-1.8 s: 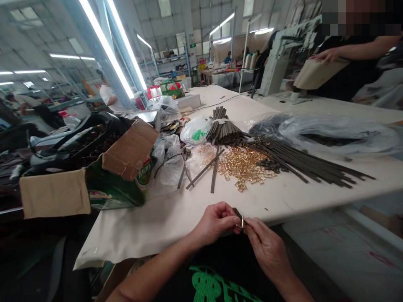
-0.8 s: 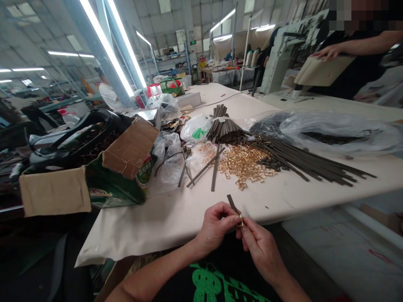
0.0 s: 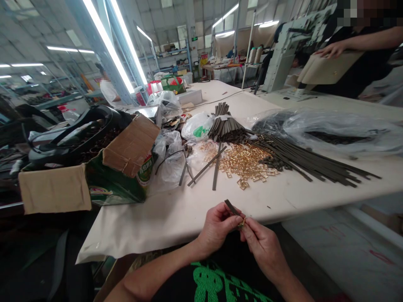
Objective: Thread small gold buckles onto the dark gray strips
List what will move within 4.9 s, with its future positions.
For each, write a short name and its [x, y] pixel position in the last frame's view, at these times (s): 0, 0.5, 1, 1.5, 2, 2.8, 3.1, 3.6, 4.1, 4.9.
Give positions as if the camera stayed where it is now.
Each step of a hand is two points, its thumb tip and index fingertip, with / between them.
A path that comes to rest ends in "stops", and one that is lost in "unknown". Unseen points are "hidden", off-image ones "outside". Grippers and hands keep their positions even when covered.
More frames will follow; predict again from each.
small gold buckle: [242, 221] [241, 221] [242, 222] [242, 222] [243, 221] [244, 221] [244, 223] [246, 231] [246, 232] [244, 222]
dark gray strip: [236, 212] [236, 215] [237, 216] [237, 215] [238, 214] [241, 219] [243, 224] [243, 227] [240, 227] [268, 210]
left hand: [244, 220]/[241, 216] [242, 217]/[242, 218] [243, 220]/[243, 219] [242, 219]/[241, 218] [243, 219]/[241, 218] [238, 222]/[248, 215] [243, 220]/[250, 219] [246, 228]/[246, 222] [247, 228]/[244, 225] [243, 224]/[238, 218]
right hand: [241, 225]/[242, 238] [241, 224]/[242, 238] [242, 225]/[246, 240] [242, 227]/[244, 237] [245, 226]/[246, 237] [246, 225]/[250, 240] [246, 226]/[250, 241] [247, 231]/[249, 243] [246, 230]/[252, 245] [248, 215]/[254, 223]

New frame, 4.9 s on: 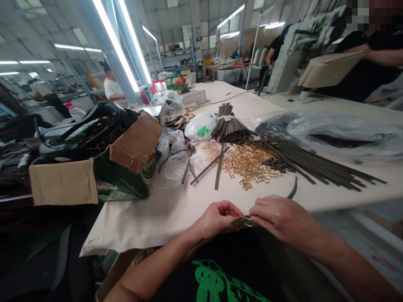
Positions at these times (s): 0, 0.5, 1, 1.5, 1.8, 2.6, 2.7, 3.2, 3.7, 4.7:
small gold buckle: [247, 221] [238, 212] [232, 202] [237, 211] [237, 207] [239, 212] [239, 212] [238, 207] [238, 210] [239, 214]
dark gray strip: [271, 210] [238, 211] [236, 189] [239, 194] [239, 192] [237, 194] [237, 194] [235, 192] [235, 192] [240, 196]
left hand: [246, 223]/[240, 218] [236, 218]/[233, 214] [232, 209]/[227, 205] [241, 213]/[236, 208] [239, 211]/[234, 209] [237, 216]/[238, 215] [237, 215]/[237, 214] [239, 213]/[237, 208] [240, 213]/[239, 209] [240, 217]/[241, 214]
right hand: [251, 214]/[256, 222] [237, 203]/[243, 210] [242, 201]/[233, 193] [241, 205]/[235, 207] [239, 206]/[237, 202] [240, 212]/[240, 212] [241, 211]/[239, 211] [239, 213]/[235, 212] [236, 210]/[236, 214] [236, 213]/[244, 223]

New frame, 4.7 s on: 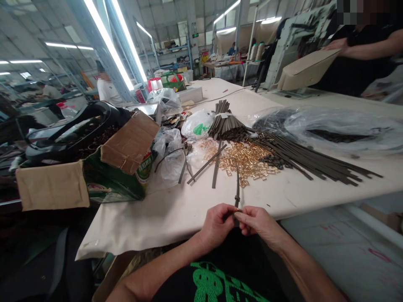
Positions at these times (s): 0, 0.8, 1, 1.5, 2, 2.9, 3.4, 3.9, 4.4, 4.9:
dark gray strip: [237, 195] [239, 192] [239, 193] [240, 196] [239, 198] [240, 197] [246, 199] [246, 197] [246, 197] [232, 203]
left hand: [237, 215]/[239, 212] [238, 211]/[235, 210] [239, 211]/[236, 211] [240, 214]/[237, 213] [242, 218]/[241, 218] [240, 216]/[233, 215] [240, 216]/[233, 214] [241, 214]/[235, 213] [232, 202]/[229, 209] [235, 204]/[232, 206]
right hand: [233, 212]/[241, 221] [263, 273]/[252, 243] unknown

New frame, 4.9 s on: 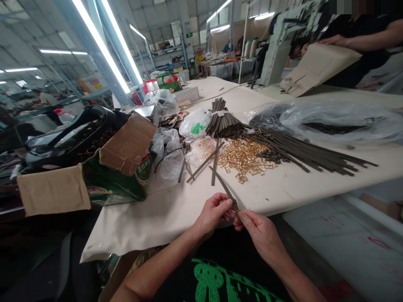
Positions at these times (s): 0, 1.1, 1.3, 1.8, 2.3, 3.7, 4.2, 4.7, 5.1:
left hand: [233, 199]/[231, 201] [235, 204]/[230, 208] [236, 205]/[230, 209] [237, 207]/[231, 212] [235, 206]/[229, 211] [234, 206]/[229, 212] [237, 208]/[229, 212] [238, 208]/[231, 212] [239, 209]/[233, 210]
right hand: [238, 211]/[235, 224] [240, 219]/[231, 221] [239, 219]/[234, 226] [242, 220]/[242, 233] [238, 221]/[239, 234] [237, 220]/[234, 223] [236, 214]/[227, 216] [237, 215]/[228, 217] [239, 216]/[235, 228]

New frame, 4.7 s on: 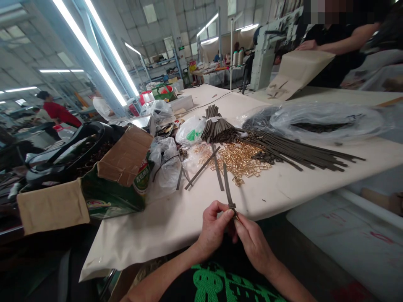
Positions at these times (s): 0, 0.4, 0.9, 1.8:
small gold buckle: [234, 214] [236, 215] [236, 216] [264, 194]
dark gray strip: [229, 198] [233, 198] [231, 196] [262, 178]
left hand: [234, 211]/[228, 215] [235, 212]/[230, 213] [234, 209]/[228, 210] [260, 181]/[252, 184]
right hand: [234, 218]/[226, 220] [236, 219]/[234, 232] [235, 217]/[234, 226] [264, 196]/[257, 204]

